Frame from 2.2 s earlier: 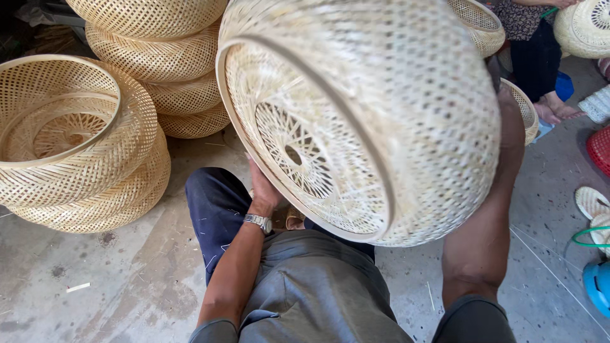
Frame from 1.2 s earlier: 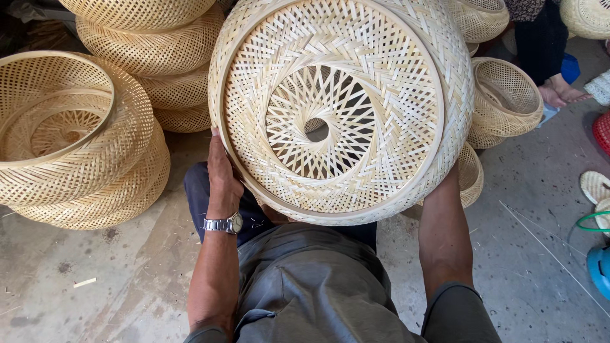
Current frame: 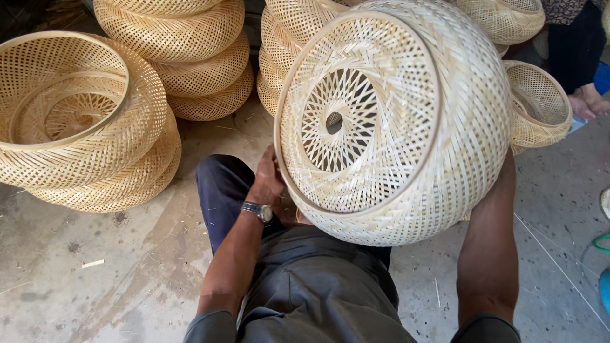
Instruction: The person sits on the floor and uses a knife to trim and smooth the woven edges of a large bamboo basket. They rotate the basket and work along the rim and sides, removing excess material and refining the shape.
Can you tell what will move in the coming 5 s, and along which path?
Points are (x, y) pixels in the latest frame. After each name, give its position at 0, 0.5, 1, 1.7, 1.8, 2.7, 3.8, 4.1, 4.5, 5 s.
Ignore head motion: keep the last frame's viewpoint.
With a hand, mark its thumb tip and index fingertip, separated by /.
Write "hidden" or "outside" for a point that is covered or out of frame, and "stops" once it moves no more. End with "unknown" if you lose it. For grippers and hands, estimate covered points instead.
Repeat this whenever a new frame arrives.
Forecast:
round woven bamboo basket: (391, 122) (361, 147) (326, 142) (308, 159) (307, 158) (388, 154) (318, 184) (319, 184) (320, 184) (327, 160)
round woven bamboo basket: (463, 180) (463, 180) (463, 180) (463, 180) (463, 180) (463, 180) (463, 180) (463, 180) (463, 180) (458, 196)
knife with wooden handle: hidden (443, 114) (368, 163) (336, 173) (335, 175) (408, 184) (325, 240) (331, 253) (427, 229) (427, 234)
left hand: (275, 140)/(291, 149) (293, 177)/(317, 179) (282, 178)/(284, 169) (249, 196)/(243, 183) (247, 198)/(244, 186) (213, 204)/(197, 179) (288, 184)/(292, 161) (290, 183)/(295, 158) (290, 178)/(295, 156) (286, 178)/(299, 155)
right hand: (476, 90)/(465, 77) (427, 110)/(425, 111) (375, 116)/(375, 122) (333, 131)/(334, 134) (329, 133)/(333, 138) (428, 145)/(425, 145) (322, 204)/(320, 202) (334, 229)/(325, 223) (421, 206)/(420, 204) (411, 228)/(428, 225)

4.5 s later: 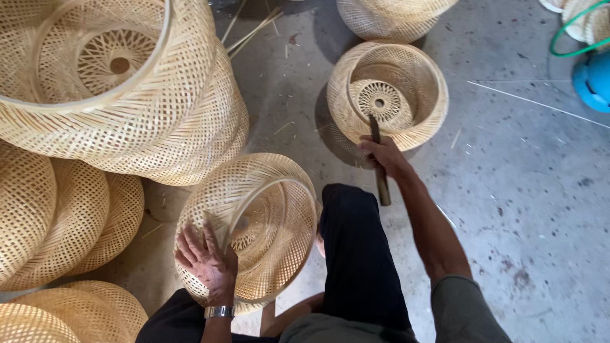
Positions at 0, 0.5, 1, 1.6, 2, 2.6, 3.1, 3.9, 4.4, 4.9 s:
round woven bamboo basket: (248, 232) (232, 213) (245, 177) (294, 127) (316, 111) (295, 78) (270, 83) stops
round woven bamboo basket: (388, 96) (387, 99) (391, 100) (430, 138) (439, 172) (434, 184) (431, 196) (374, 193) (368, 176) (362, 159)
knife with wooden handle: (379, 160) (384, 146) (389, 145) (453, 179) (449, 221) hidden hidden hidden hidden hidden
left hand: (220, 233)/(202, 217) (216, 240)/(204, 215) (227, 206)/(228, 181) (275, 123)/(268, 95) (282, 136)/(249, 129) (280, 114)/(254, 121) (285, 217)/(276, 210) outside outside outside
right hand: (360, 143)/(358, 138) (367, 151)/(380, 135) (378, 146)/(388, 145) (436, 172)/(446, 180) (423, 191)/(429, 208) (421, 197)/(425, 213) (417, 201)/(421, 216) (364, 172)/(374, 180) unknown

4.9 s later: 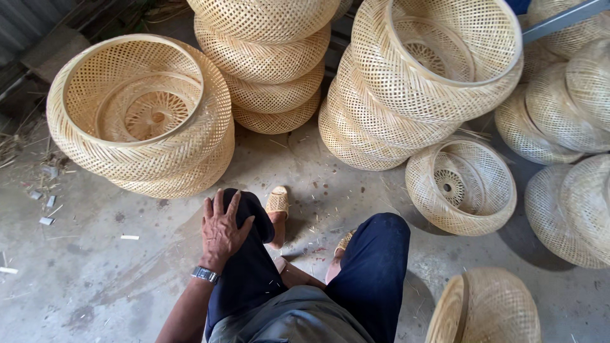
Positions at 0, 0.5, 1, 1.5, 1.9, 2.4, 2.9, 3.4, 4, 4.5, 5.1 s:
round woven bamboo basket: (501, 307) (517, 290) (506, 267) (408, 244) (351, 230) (323, 188) (317, 165) (321, 169) (319, 173) (315, 174) (305, 174)
knife with wooden handle: hidden outside outside (461, 190) (392, 192) (422, 223) (385, 247) (386, 247) (386, 250) (386, 247) (401, 237)
left hand: (253, 220)/(238, 191) (240, 222)/(211, 197) (240, 209)/(216, 190) (323, 221)/(331, 197) (339, 218)/(339, 227) (292, 194)/(300, 210) (290, 201)/(302, 207) (295, 214)/(309, 218) (292, 202)/(304, 217) (319, 211)/(327, 202) (332, 211)/(341, 210)

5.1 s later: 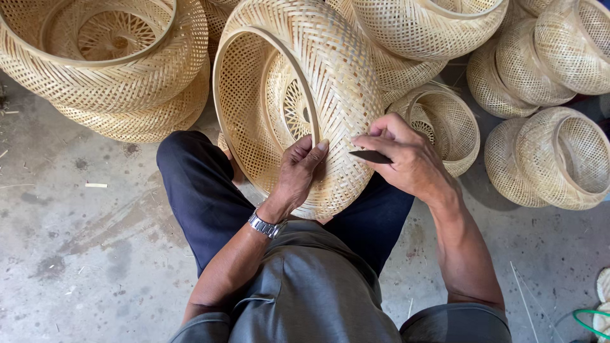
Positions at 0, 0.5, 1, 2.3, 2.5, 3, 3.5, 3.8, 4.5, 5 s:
round woven bamboo basket: (297, 107) (310, 111) (309, 111) (306, 112) (302, 107) (301, 104) (298, 104) (297, 104) (299, 104) (302, 105)
knife with wooden handle: (396, 158) (393, 160) (390, 161) (397, 157) (414, 168) (382, 172) (355, 196) (356, 192) (351, 188) (353, 187)
left hand: (323, 144)/(332, 144) (330, 148)/(337, 150) (329, 152)/(336, 154) (324, 154)/(328, 146) (318, 152)/(322, 143) (300, 141)/(303, 131) (287, 142)/(291, 130) (291, 144)/(295, 131) (296, 144)/(300, 133) (298, 144)/(302, 134)
right hand: (358, 161)/(353, 140) (371, 165)/(353, 145) (351, 167)/(350, 147) (360, 159)/(363, 137) (399, 150)/(397, 127) (382, 170)/(378, 142) (334, 182)/(348, 142) (334, 176)/(348, 134) (332, 174)/(343, 136) (342, 168)/(349, 137)

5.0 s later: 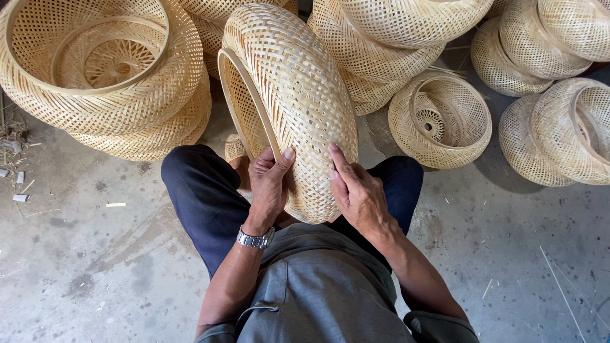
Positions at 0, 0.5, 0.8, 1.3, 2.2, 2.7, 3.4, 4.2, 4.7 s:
round woven bamboo basket: (289, 113) (284, 115) (288, 114) (296, 115) (315, 119) (310, 117) (294, 115) (305, 117) (306, 117)
knife with wooden handle: (347, 191) (370, 170) (357, 180) (369, 166) (392, 173) (387, 159) (355, 169) (386, 153) (385, 154)
left hand: (288, 153)/(292, 142) (250, 141)/(264, 139) (250, 143)/(267, 141) (256, 146)/(271, 147) (270, 151)/(285, 151) (264, 147)/(279, 146) (247, 142)/(263, 142) (258, 147)/(274, 146) (258, 147)/(275, 148)
right hand: (335, 171)/(338, 141) (357, 169)/(370, 131) (339, 178)/(344, 138) (326, 172)/(308, 127) (342, 182)/(317, 159) (378, 161)/(381, 138) (343, 166)/(349, 128) (325, 163)/(301, 120) (328, 162)/(298, 134)

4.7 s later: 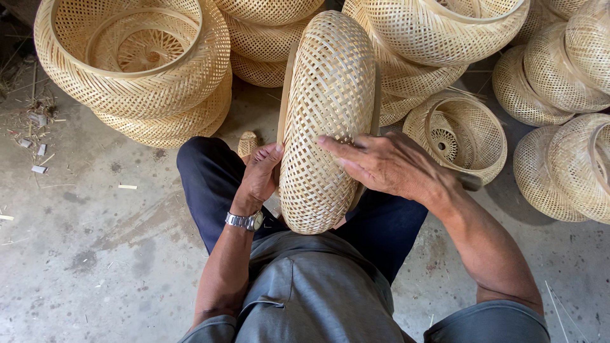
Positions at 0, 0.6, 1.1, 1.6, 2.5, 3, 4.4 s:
round woven bamboo basket: (329, 122) (325, 119) (328, 121) (322, 118) (319, 117) (316, 117) (322, 118)
knife with wooden handle: (405, 164) (394, 163) (414, 157) (395, 173) (396, 197) (384, 176) (406, 167)
left hand: (279, 146)/(295, 148) (277, 144)/(291, 146) (279, 144)/(295, 147) (275, 141)/(289, 141) (273, 138)/(288, 139) (272, 138)/(286, 138) (277, 139)/(292, 140)
right hand: (347, 166)/(322, 136) (348, 163)/(335, 120) (344, 165)/(320, 134) (344, 179)/(328, 137) (336, 198)/(315, 175) (339, 177)/(330, 131) (344, 170)/(322, 131)

